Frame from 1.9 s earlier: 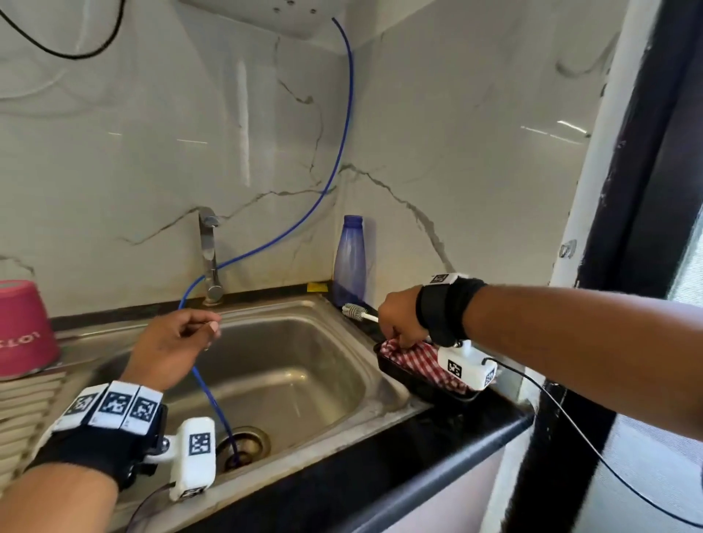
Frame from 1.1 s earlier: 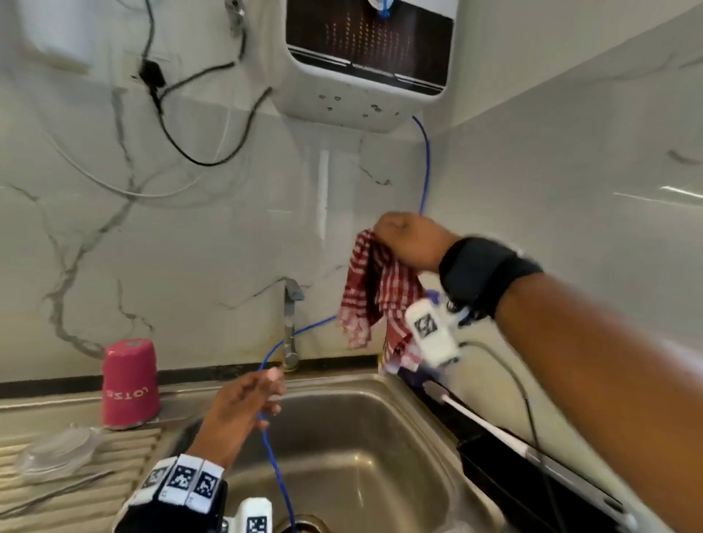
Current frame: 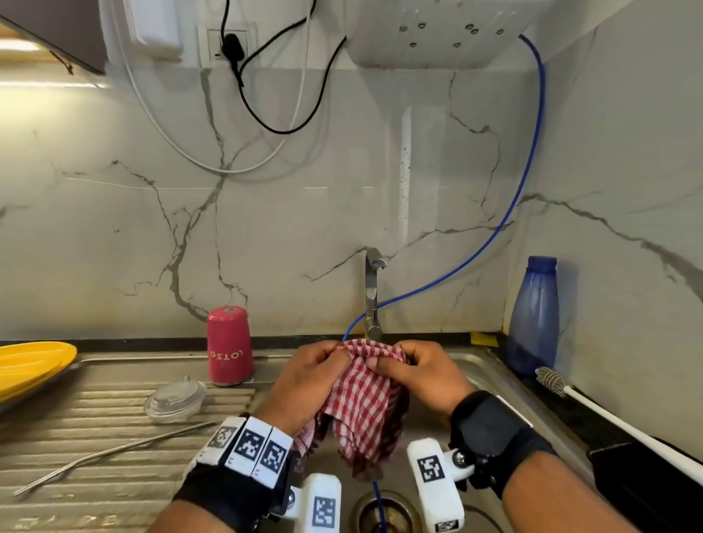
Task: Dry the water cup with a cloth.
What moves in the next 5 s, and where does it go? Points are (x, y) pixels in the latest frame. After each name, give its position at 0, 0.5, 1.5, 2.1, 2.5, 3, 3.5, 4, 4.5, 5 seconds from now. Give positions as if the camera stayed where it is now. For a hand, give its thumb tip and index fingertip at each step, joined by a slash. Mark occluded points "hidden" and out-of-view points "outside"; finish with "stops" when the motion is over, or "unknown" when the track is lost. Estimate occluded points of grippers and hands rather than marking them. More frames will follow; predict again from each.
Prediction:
red and white checkered cloth: (362, 404) (380, 408) (366, 389) (372, 395) (374, 390) (398, 365) (356, 350) (338, 354) (331, 369) (324, 369)
pink tumbler cup with bear print: (230, 345) (230, 345) (230, 345) (241, 341) (237, 339) (273, 303) (327, 371) (316, 367) (315, 361) (306, 363)
left hand: (354, 345)/(366, 362) (332, 348)/(325, 369) (355, 337)/(359, 333) (254, 313)/(229, 297) (246, 335)/(209, 317) (270, 277)/(248, 278) (318, 328)/(342, 337) (307, 323)/(345, 342) (316, 332)/(346, 348) (295, 327)/(344, 347)
right hand: (368, 363)/(375, 366) (385, 336)/(374, 346) (367, 361)/(398, 322) (372, 346)/(381, 332) (374, 337)/(386, 325) (409, 319)/(417, 312) (354, 359)/(350, 335) (340, 370)/(328, 340) (339, 381)/(323, 357) (330, 387)/(316, 356)

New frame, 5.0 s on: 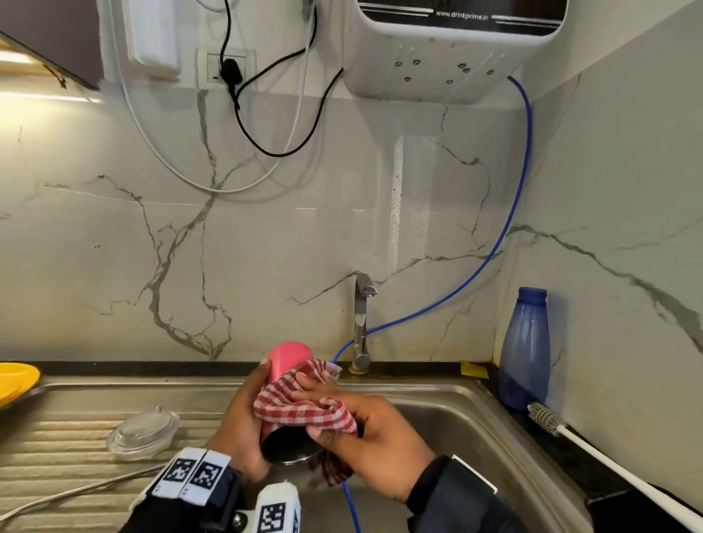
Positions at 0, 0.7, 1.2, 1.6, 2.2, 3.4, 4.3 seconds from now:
red and white checkered cloth: (308, 404) (357, 384) (361, 373) (348, 403) (345, 453) (389, 446) (371, 472)
pink tumbler cup with bear print: (289, 396) (320, 400) (327, 402) (319, 407) (302, 394) (328, 404) (316, 413)
left hand: (279, 357)/(330, 379) (304, 361)/(332, 377) (308, 358)/(341, 375) (315, 355)/(354, 376) (314, 363)/(341, 380) (327, 360)/(358, 379) (322, 368)/(351, 393)
right hand: (313, 425)/(300, 390) (340, 393)/(334, 363) (346, 386)/(337, 362) (329, 379)/(315, 362) (339, 397)/(320, 377) (352, 391)/(345, 358) (337, 435)/(326, 399)

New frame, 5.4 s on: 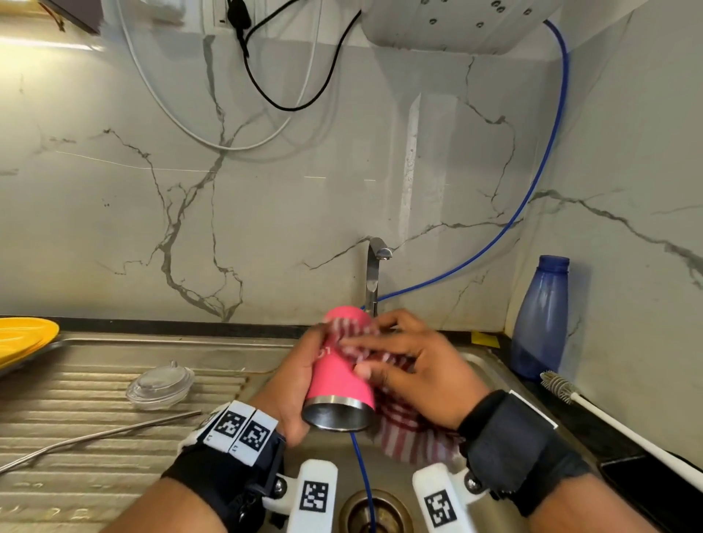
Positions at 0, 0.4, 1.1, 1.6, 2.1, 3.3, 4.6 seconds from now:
red and white checkered cloth: (401, 418) (410, 416) (403, 411) (385, 426) (386, 418) (418, 412) (412, 402)
pink tumbler cup with bear print: (341, 370) (329, 360) (337, 369) (327, 359) (330, 367) (356, 368) (357, 359)
left hand: (335, 326)/(369, 347) (322, 317)/(360, 337) (345, 326)/(370, 347) (334, 321)/(366, 345) (324, 315)/(360, 340) (351, 312)/(376, 330) (384, 393)/(375, 323)
right hand: (356, 376)/(345, 344) (356, 364)/(345, 332) (361, 355)/(351, 329) (335, 386)/(323, 356) (352, 363)/(343, 337) (379, 332)/(365, 308) (367, 329)/(354, 310)

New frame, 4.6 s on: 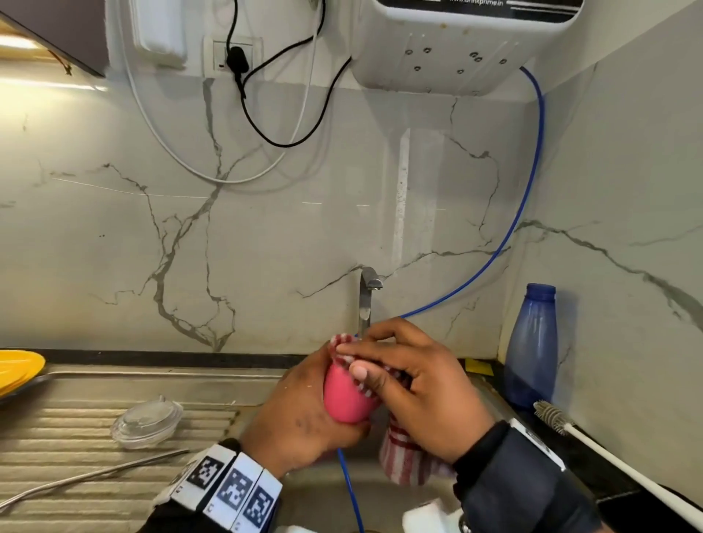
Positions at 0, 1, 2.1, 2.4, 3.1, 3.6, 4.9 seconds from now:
red and white checkered cloth: (401, 440) (388, 436) (382, 452) (381, 461) (378, 476) (403, 456) (398, 442)
pink tumbler cup with bear print: (347, 393) (337, 393) (325, 398) (321, 395) (315, 402) (344, 400) (340, 381)
left hand: (375, 428)/(365, 357) (371, 408)/(350, 348) (336, 350)/(355, 371) (306, 335)/(345, 364) (302, 343)/(339, 376) (337, 359)/(356, 368) (325, 355)/(351, 360)
right hand: (356, 364)/(343, 344) (358, 366)/(345, 345) (355, 382)/(345, 362) (340, 389)/(326, 364) (325, 414)/(308, 393) (366, 370)/(357, 347) (368, 366)/(359, 344)

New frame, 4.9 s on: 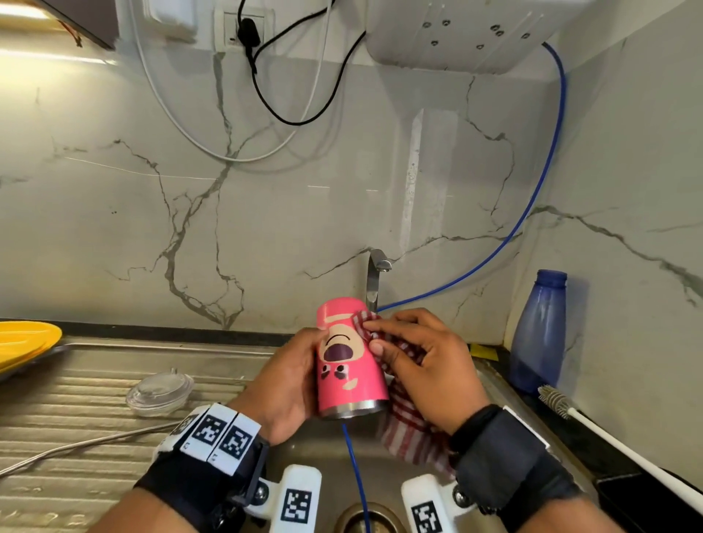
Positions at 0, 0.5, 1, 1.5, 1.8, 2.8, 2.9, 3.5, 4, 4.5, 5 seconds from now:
red and white checkered cloth: (404, 418) (367, 437) (388, 416) (431, 390) (421, 398) (441, 403) (434, 409) (421, 395) (398, 386) (407, 403) (414, 397)
pink tumbler cup with bear print: (348, 358) (308, 343) (323, 360) (354, 337) (353, 329) (371, 359) (364, 360) (310, 325) (331, 345) (346, 336) (356, 344)
left hand: (333, 333)/(359, 339) (317, 306)/(337, 335) (313, 312)/(348, 335) (316, 296)/(350, 329) (331, 316)/(346, 310) (331, 314)/(361, 355) (328, 319)/(357, 354) (286, 310)/(289, 308) (313, 305)/(316, 322) (345, 322)/(321, 298) (357, 351)/(332, 301)
right hand: (376, 344)/(367, 322) (334, 385)/(322, 364) (353, 362)/(342, 331) (412, 324)/(404, 302) (409, 323)/(400, 309) (420, 322)/(409, 308) (413, 324)/(404, 309) (412, 336)/(430, 317) (357, 397)/(347, 350) (374, 359)/(366, 328) (384, 341)/(375, 335)

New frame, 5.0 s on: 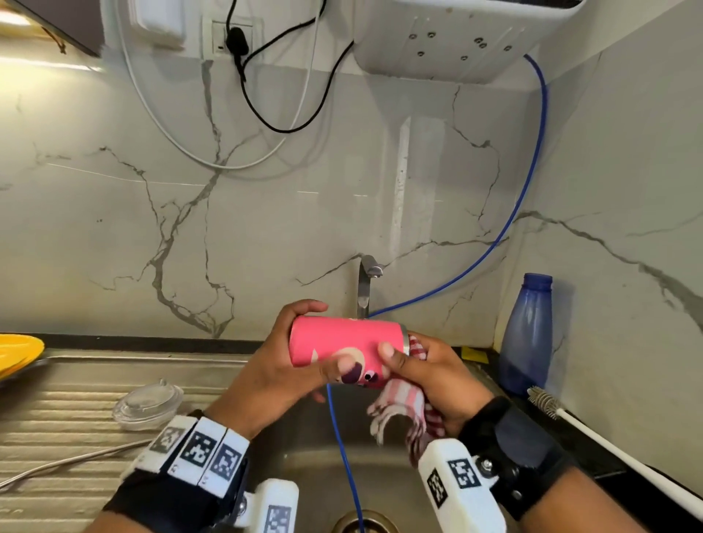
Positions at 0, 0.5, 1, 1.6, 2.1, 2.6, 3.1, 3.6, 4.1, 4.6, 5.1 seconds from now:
red and white checkered cloth: (406, 402) (395, 414) (387, 419) (377, 434) (389, 432) (400, 368) (418, 425) (388, 374) (345, 341) (391, 404) (409, 374)
pink tumbler cup with bear print: (348, 351) (341, 362) (332, 357) (324, 363) (328, 360) (329, 383) (350, 373) (331, 346) (313, 342) (314, 324) (345, 325)
left hand: (349, 357)/(323, 308) (341, 335)/(322, 335) (318, 317)/(322, 349) (309, 320)/(311, 354) (315, 320)/(318, 351) (312, 343)/(316, 381) (337, 321)/(323, 332) (369, 376)/(304, 270) (373, 377)/(284, 256) (313, 296)/(272, 264) (356, 353)/(328, 310)
right hand: (376, 347)/(367, 340) (369, 360)/(364, 352) (353, 377)/(354, 353) (338, 394)/(341, 359) (351, 406)/(347, 372) (394, 369)/(393, 349) (387, 395)/(385, 396) (379, 332)/(374, 316) (365, 375)/(337, 332) (386, 341)/(372, 349) (397, 317)/(394, 312)

